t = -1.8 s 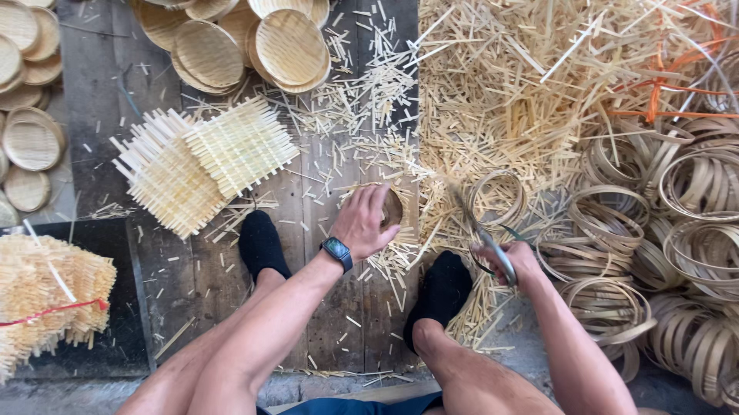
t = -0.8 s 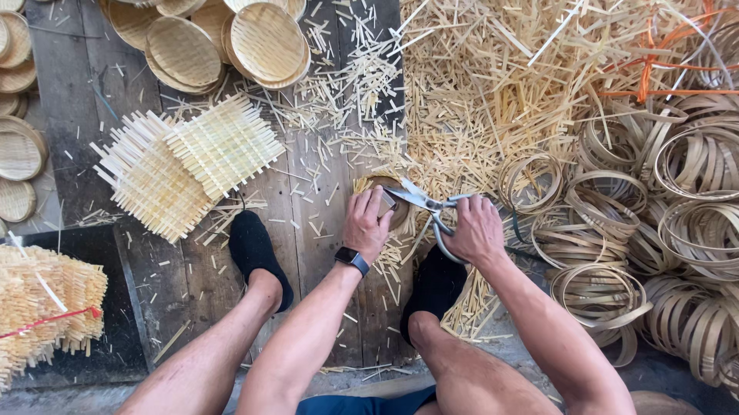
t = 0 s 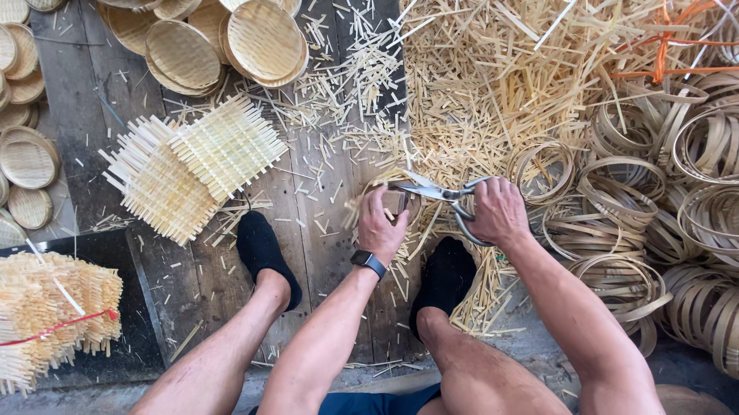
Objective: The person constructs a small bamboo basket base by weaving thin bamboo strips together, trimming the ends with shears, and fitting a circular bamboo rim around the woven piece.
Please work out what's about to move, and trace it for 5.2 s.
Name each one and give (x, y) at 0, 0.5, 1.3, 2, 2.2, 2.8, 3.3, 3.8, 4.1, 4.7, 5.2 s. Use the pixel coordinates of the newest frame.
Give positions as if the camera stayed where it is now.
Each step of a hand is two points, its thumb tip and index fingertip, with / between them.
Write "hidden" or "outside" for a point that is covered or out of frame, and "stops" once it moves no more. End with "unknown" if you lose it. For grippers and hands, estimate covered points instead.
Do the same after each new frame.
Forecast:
large metal shears: (447, 195) (443, 191) (441, 189) (457, 192) (446, 192) (444, 194) (447, 193) (472, 160) stops
round wooden mold with block handle: (393, 202) (395, 204) (397, 204) (397, 204) (399, 208) (393, 210) (394, 211) (399, 221) (399, 221) (388, 222) (404, 224)
small round woven bamboo basket: (390, 203) (393, 205) (396, 204) (395, 204) (397, 206) (391, 210) (393, 212) (396, 218) (398, 222) (386, 224) (391, 212)
left hand: (405, 211)/(384, 185) (405, 215)/(398, 191) (404, 218)/(411, 204) (408, 227)/(405, 206) (405, 219)/(398, 198) (383, 220)/(400, 204) (391, 225)/(405, 216) (389, 198)/(380, 191) (389, 202)/(382, 197) (369, 222)/(375, 225) (383, 222)/(382, 213)
right hand: (461, 210)/(483, 189) (459, 209)/(478, 189) (455, 208)/(478, 185) (476, 211)/(495, 191) (466, 217)/(483, 186) (481, 192)/(486, 184) (473, 203)/(484, 201) (425, 209)/(433, 198) (420, 204)/(424, 208) (415, 225)/(418, 227) (405, 227)/(408, 223)

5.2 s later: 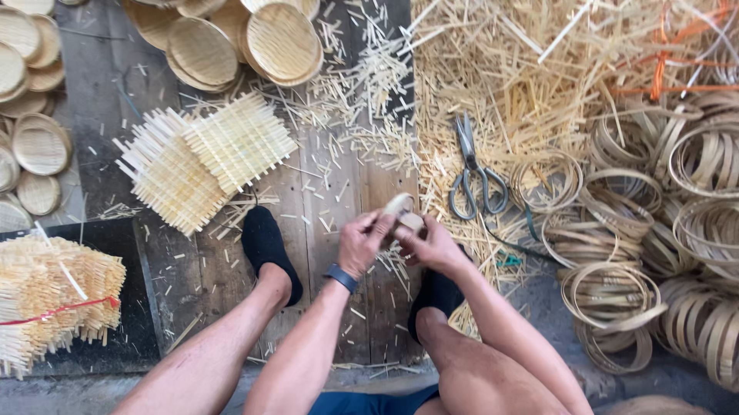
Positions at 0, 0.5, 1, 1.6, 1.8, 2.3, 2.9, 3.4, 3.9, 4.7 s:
round wooden mold with block handle: (406, 224) (419, 226) (385, 222) (381, 211) (374, 210) stops
small round woven bamboo basket: (394, 212) (357, 217) hidden hidden hidden hidden hidden hidden hidden hidden
woven bamboo mat: (239, 142) (239, 142) (239, 142) (241, 133) (288, 133) (378, 213) (379, 209) (375, 218) stops
thin bamboo rim ring: hidden hidden hidden hidden hidden hidden hidden (651, 156) (462, 285) (401, 277)
left hand: (386, 221)/(385, 213) (353, 180)/(347, 198) (369, 202)/(378, 215) (253, 160)/(256, 144) (285, 180)/(289, 159) (353, 218)/(341, 205) (348, 212)/(326, 197) (329, 175)/(302, 155) (441, 228)/(456, 222) (341, 175)/(358, 222)
right hand: (407, 226)/(410, 223) (435, 227)/(426, 226) (419, 218)/(396, 215) (398, 213)/(401, 206) (421, 195)/(408, 200) (405, 216)/(408, 211) (551, 208)/(552, 195) (612, 173)/(613, 170) (479, 270)/(495, 236) (377, 234)/(373, 216)

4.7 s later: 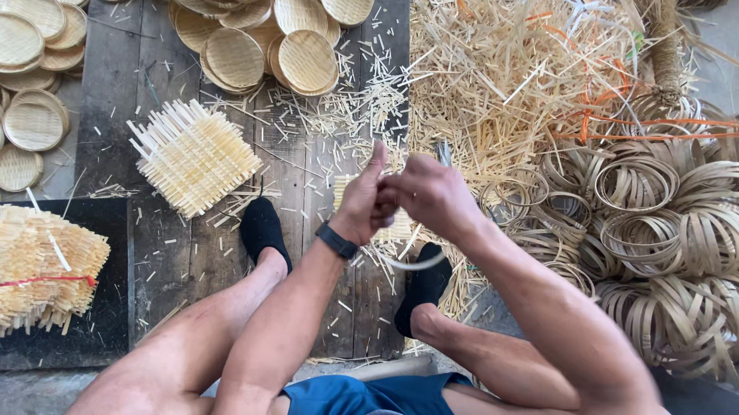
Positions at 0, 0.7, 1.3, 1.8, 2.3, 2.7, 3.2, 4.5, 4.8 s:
large metal shears: (443, 153) (443, 153) (443, 153) (443, 153) (443, 153) (443, 153) (443, 153) (443, 153) (452, 177)
round wooden mold with block handle: (362, 208) (362, 208) (362, 208) (362, 208) (362, 208) (362, 208) (362, 208) (368, 202) (378, 202)
woven bamboo mat: (372, 212) (372, 212) (372, 212) (372, 212) (372, 212) (372, 212) (381, 196) (378, 200) (394, 190)
thin bamboo rim ring: (410, 231) (388, 201) (372, 205) (371, 208) (372, 211) (371, 209) (380, 206) (368, 202) (379, 200)
left hand: (366, 146)/(373, 188) (369, 163)/(358, 175) (345, 202)/(343, 192) (345, 205)/(338, 199) (346, 209)/(339, 204) (345, 204)/(340, 201) (377, 180)/(378, 173) (369, 220)/(374, 221) (381, 220)/(390, 188)
right hand: (397, 189)/(394, 176) (409, 165)/(425, 194) (397, 200)/(401, 195) (397, 200)/(400, 197) (397, 204)/(401, 200) (397, 203)/(400, 198) (369, 226)/(365, 239) (477, 204)/(484, 205) (446, 211)/(466, 191)

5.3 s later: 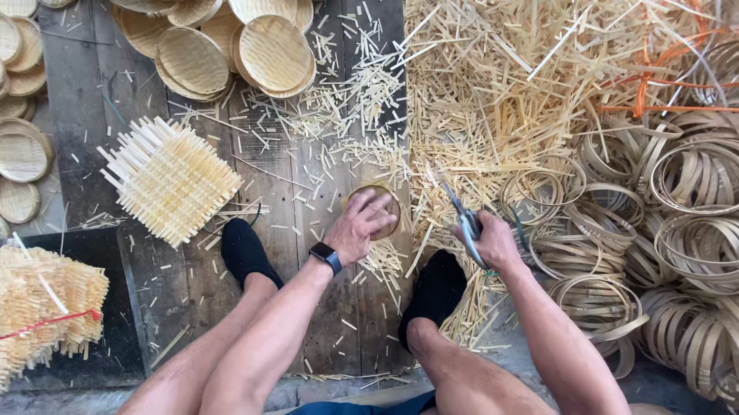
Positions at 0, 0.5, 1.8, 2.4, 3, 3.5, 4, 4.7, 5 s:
large metal shears: (464, 219) (437, 214) (441, 213) (430, 211) (435, 212) (438, 212) (432, 211) (464, 183) (467, 186)
round wooden mold with block handle: (374, 212) (378, 212) (383, 219) (387, 220) (382, 219) (382, 219) (383, 218) (391, 226) (391, 226)
woven bamboo mat: (373, 212) (376, 212) (380, 219) (384, 220) (378, 218) (378, 219) (379, 219) (382, 220) (389, 229)
thin bamboo rim ring: (373, 212) (376, 212) (380, 219) (384, 220) (378, 218) (378, 219) (379, 219) (382, 220) (389, 226)
left hand: (372, 225)/(396, 214) (382, 228)/(375, 197) (374, 234)/(383, 208) (394, 233)/(394, 211) (375, 235)/(386, 203) (385, 234)/(382, 204) (389, 237)/(397, 212) (375, 202)/(358, 181) (375, 209)/(374, 201)
right hand: (454, 233)/(476, 235) (457, 225)/(470, 215) (466, 223)/(475, 215) (441, 227)/(462, 205) (464, 219)/(473, 215) (462, 222)/(471, 215) (441, 225)/(465, 205) (460, 221)/(490, 197) (411, 219)/(411, 218)

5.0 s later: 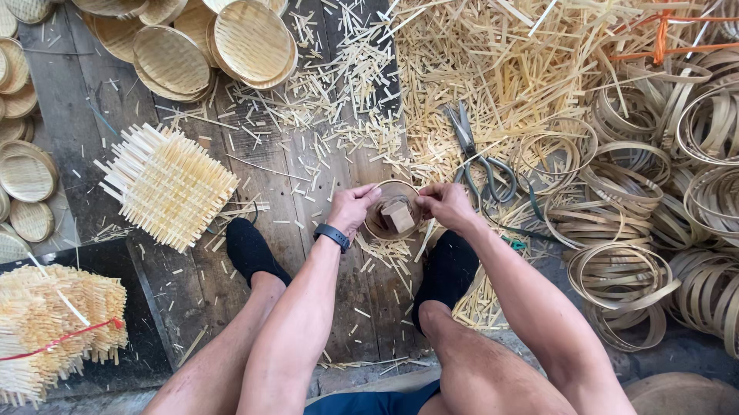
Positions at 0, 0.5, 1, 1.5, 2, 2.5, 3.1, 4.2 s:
round wooden mold with block handle: (395, 216) (391, 213) (380, 224) (391, 228) (412, 228) (377, 218) (381, 207) hidden
woven bamboo mat: (393, 213) (389, 215) (380, 223) (387, 216) (210, 25) hidden hidden hidden
thin bamboo rim ring: (393, 210) (389, 214) (380, 223) (387, 216) (210, 25) hidden hidden hidden
woven bamboo mat with long strip ends: (167, 187) (167, 187) (167, 187) (167, 187) (167, 187) (167, 187) (162, 181) (383, 202)
left hand: (379, 193)/(377, 184) (375, 190)/(372, 187) (363, 230)/(370, 228) (385, 212)/(386, 204) (212, 108)/(254, 114) (352, 210)/(347, 201) (186, 209)/(191, 204) (355, 212)/(350, 206)
right hand: (417, 200)/(417, 198) (416, 203)/(417, 205) (404, 227)/(411, 227) (389, 228)/(399, 225) (426, 220)/(418, 226) (398, 216)/(398, 222) (404, 219)/(401, 228) (408, 203)/(410, 191)

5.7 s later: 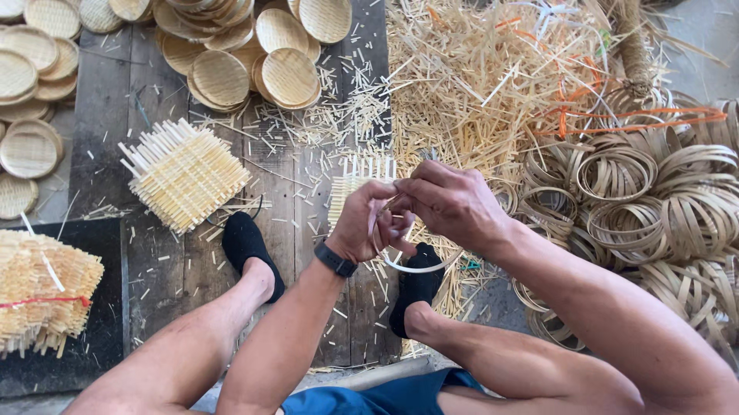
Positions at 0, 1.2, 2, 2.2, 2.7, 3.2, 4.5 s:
thin bamboo rim ring: (416, 234) (381, 214) (372, 208) stops
left hand: (390, 182)/(412, 195) (355, 172)/(358, 187) (347, 198)/(345, 197) (346, 203)/(341, 201) (344, 208)/(340, 203) (344, 207)/(339, 201) (372, 176)/(368, 177)
right hand: (411, 205)/(399, 185) (420, 172)/(411, 189) (397, 201)/(400, 196) (395, 205)/(398, 198) (397, 205)/(399, 200) (394, 204)/(398, 199) (378, 214)/(376, 229)

